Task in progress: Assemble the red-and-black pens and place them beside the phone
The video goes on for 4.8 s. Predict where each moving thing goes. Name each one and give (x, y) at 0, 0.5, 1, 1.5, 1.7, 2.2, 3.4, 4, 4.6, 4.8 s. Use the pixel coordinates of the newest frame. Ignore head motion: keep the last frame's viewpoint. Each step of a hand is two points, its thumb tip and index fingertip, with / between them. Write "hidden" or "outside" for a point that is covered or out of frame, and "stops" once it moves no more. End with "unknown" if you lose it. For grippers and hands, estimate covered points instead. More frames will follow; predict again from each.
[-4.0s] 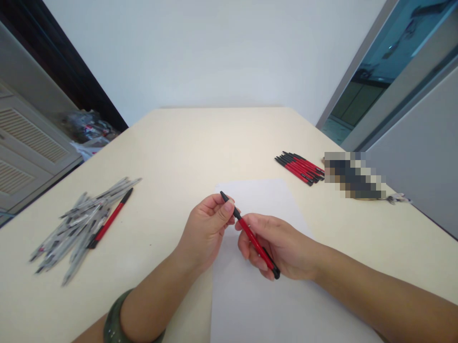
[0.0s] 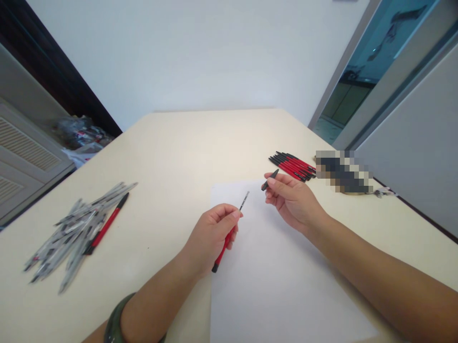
red pen barrel: (225, 245) (213, 233) (217, 236) (223, 244) (222, 244) (223, 244) (229, 247) (246, 239) (286, 197) (286, 197)
black pen tip with grip: (270, 180) (244, 196) (246, 201) stops
small metal spring: (245, 197) (219, 188) (227, 188) (244, 196) (258, 179) (258, 198) stops
thin ink refill: (242, 206) (218, 195) (225, 196) (241, 204) (239, 201) (239, 201) (274, 201) stops
left hand: (239, 212)/(241, 218) (221, 200)/(223, 205) (225, 202)/(229, 208) (239, 210)/(240, 219) (236, 211)/(239, 218) (235, 210)/(239, 216) (238, 210)/(240, 217) (234, 206)/(234, 206) (234, 207)/(235, 215) (234, 210)/(234, 217)
right hand: (269, 181)/(265, 178) (245, 202)/(244, 195) (247, 189)/(250, 195) (248, 193)/(250, 200) (257, 186)/(262, 194) (256, 194)/(265, 202) (274, 191)/(277, 195) (243, 229)/(254, 235) (284, 189)/(298, 196) (295, 180)/(302, 188)

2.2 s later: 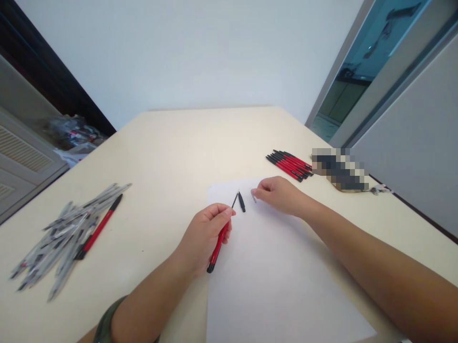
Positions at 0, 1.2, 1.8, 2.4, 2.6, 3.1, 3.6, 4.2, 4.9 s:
red pen barrel: (218, 246) (225, 249) (242, 241) (283, 197) (283, 196) (283, 196) (283, 196) (284, 196) (239, 222)
thin ink refill: (234, 202) (271, 201) stops
left hand: (231, 212)/(235, 217) (233, 211)/(236, 219) (230, 207)/(229, 207) (229, 209)/(230, 217) (229, 211)/(230, 218) (239, 233)/(234, 226) (234, 236)/(227, 221) (235, 236)/(228, 221) (249, 228)/(248, 207)
right hand: (252, 194)/(261, 202) (271, 191)/(274, 195) (239, 230)/(250, 236) (281, 188)/(295, 196) (292, 179)/(299, 187) (296, 179)/(308, 187) (290, 183)/(299, 190) (278, 191)/(292, 199) (241, 216)/(246, 230)

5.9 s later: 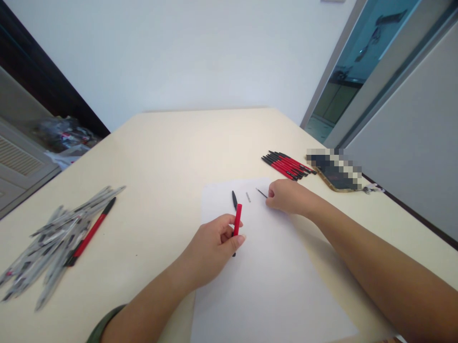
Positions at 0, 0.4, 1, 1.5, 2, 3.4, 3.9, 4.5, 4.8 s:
small metal spring: (248, 197) (248, 197) (248, 197) (248, 197) (248, 197) (253, 173) (249, 178) (247, 183) (235, 182)
thin ink refill: (266, 197) (269, 195) (259, 182) (254, 191) (239, 194) (249, 196) (246, 197) (243, 199) (233, 194)
left hand: (243, 237)/(246, 232) (243, 236)/(245, 232) (244, 239)/(246, 237) (244, 240)/(245, 238) (241, 235)/(239, 238) (243, 240)/(243, 242) (243, 238)/(243, 239) (241, 235)/(243, 235) (237, 229)/(237, 230)
right hand: (272, 201)/(274, 202) (271, 197)/(272, 200) (258, 186)/(260, 183) (251, 198)/(253, 196) (253, 188)/(257, 192) (254, 169)/(256, 178) (252, 173)/(251, 183) (249, 180)/(248, 186) (247, 180)/(244, 189)

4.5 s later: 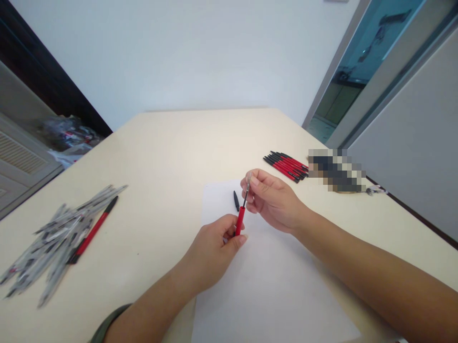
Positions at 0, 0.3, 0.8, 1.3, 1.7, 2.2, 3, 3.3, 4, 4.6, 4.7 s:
red pen barrel: (238, 230) (232, 225) (233, 226) (234, 228) (234, 228) (234, 227) (231, 213) (229, 213) (228, 216) stops
black pen tip with grip: (236, 201) (236, 201) (236, 197) (249, 157) (247, 162) (240, 176) (255, 186) (251, 186) (250, 190) (248, 192) (247, 193)
small metal spring: (248, 184) (236, 183) (238, 184) (241, 186) (239, 186) hidden hidden hidden hidden hidden hidden
thin ink refill: (245, 199) (235, 194) (236, 196) (238, 198) (238, 198) (238, 199) hidden hidden hidden hidden hidden
left hand: (242, 236)/(244, 236) (238, 229)/(238, 230) (238, 230)/(238, 232) (238, 232)/(238, 234) (238, 230)/(238, 234) (238, 230)/(240, 231) (233, 216)/(239, 221) (230, 213)/(236, 221) (234, 217)/(234, 221) (230, 212)/(232, 229) (234, 216)/(230, 226)
right hand: (251, 180)/(250, 187) (249, 180)/(246, 190) (236, 197)/(244, 200) (253, 157)/(251, 167) (250, 162)/(252, 174) (242, 177)/(246, 187) (255, 191)/(250, 190) (252, 191)/(248, 190) (245, 196)/(246, 196) (244, 198)/(245, 200) (243, 199)/(245, 201)

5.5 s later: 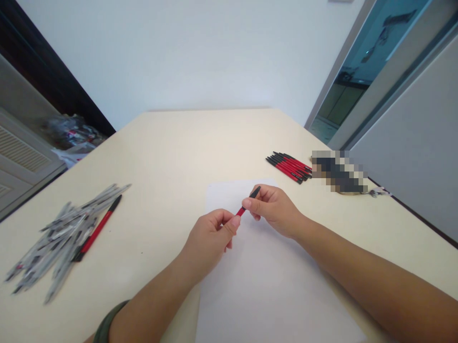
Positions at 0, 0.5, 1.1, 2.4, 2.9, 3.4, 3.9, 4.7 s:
red pen barrel: (233, 221) (232, 220) (234, 220) (273, 182) (295, 175) (296, 178) (274, 168) (265, 170)
black pen tip with grip: (252, 196) (248, 196) (250, 197) (243, 202) (277, 206) (276, 200) (246, 175) (243, 178)
left hand: (238, 217)/(237, 231) (237, 215)/(235, 231) (240, 219)/(237, 232) (239, 218)/(245, 224) (245, 230)/(248, 236) (243, 233)/(246, 229) (252, 255)/(246, 222) unknown
right hand: (245, 201)/(251, 205) (249, 197)/(248, 200) (249, 196)/(245, 199) (287, 168)/(273, 179) (302, 157)/(289, 164) (303, 154)/(293, 166) (256, 169)/(262, 170) (246, 179)/(243, 181)

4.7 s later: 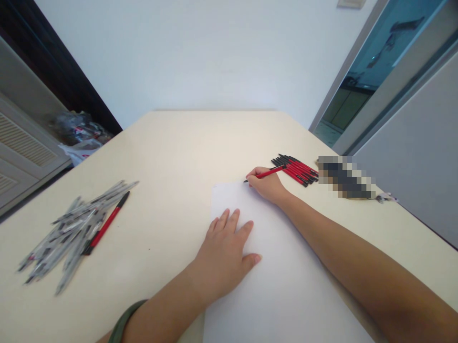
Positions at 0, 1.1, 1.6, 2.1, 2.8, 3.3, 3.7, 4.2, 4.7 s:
red pen barrel: (272, 171) (279, 169) (301, 186) (345, 174) (311, 176) (296, 173) (293, 176) (293, 177) hidden
black pen tip with grip: (249, 179) (253, 174) (265, 191) (297, 202) (285, 202) (279, 164) (276, 166) (277, 166) hidden
right hand: (252, 180)/(249, 181) (254, 173)/(253, 174) (297, 168)/(279, 179) (385, 145)/(351, 181) (320, 160)/(307, 172) (300, 175)/(295, 171) (295, 179)/(292, 175) (289, 180)/(297, 173) (285, 173)/(291, 161)

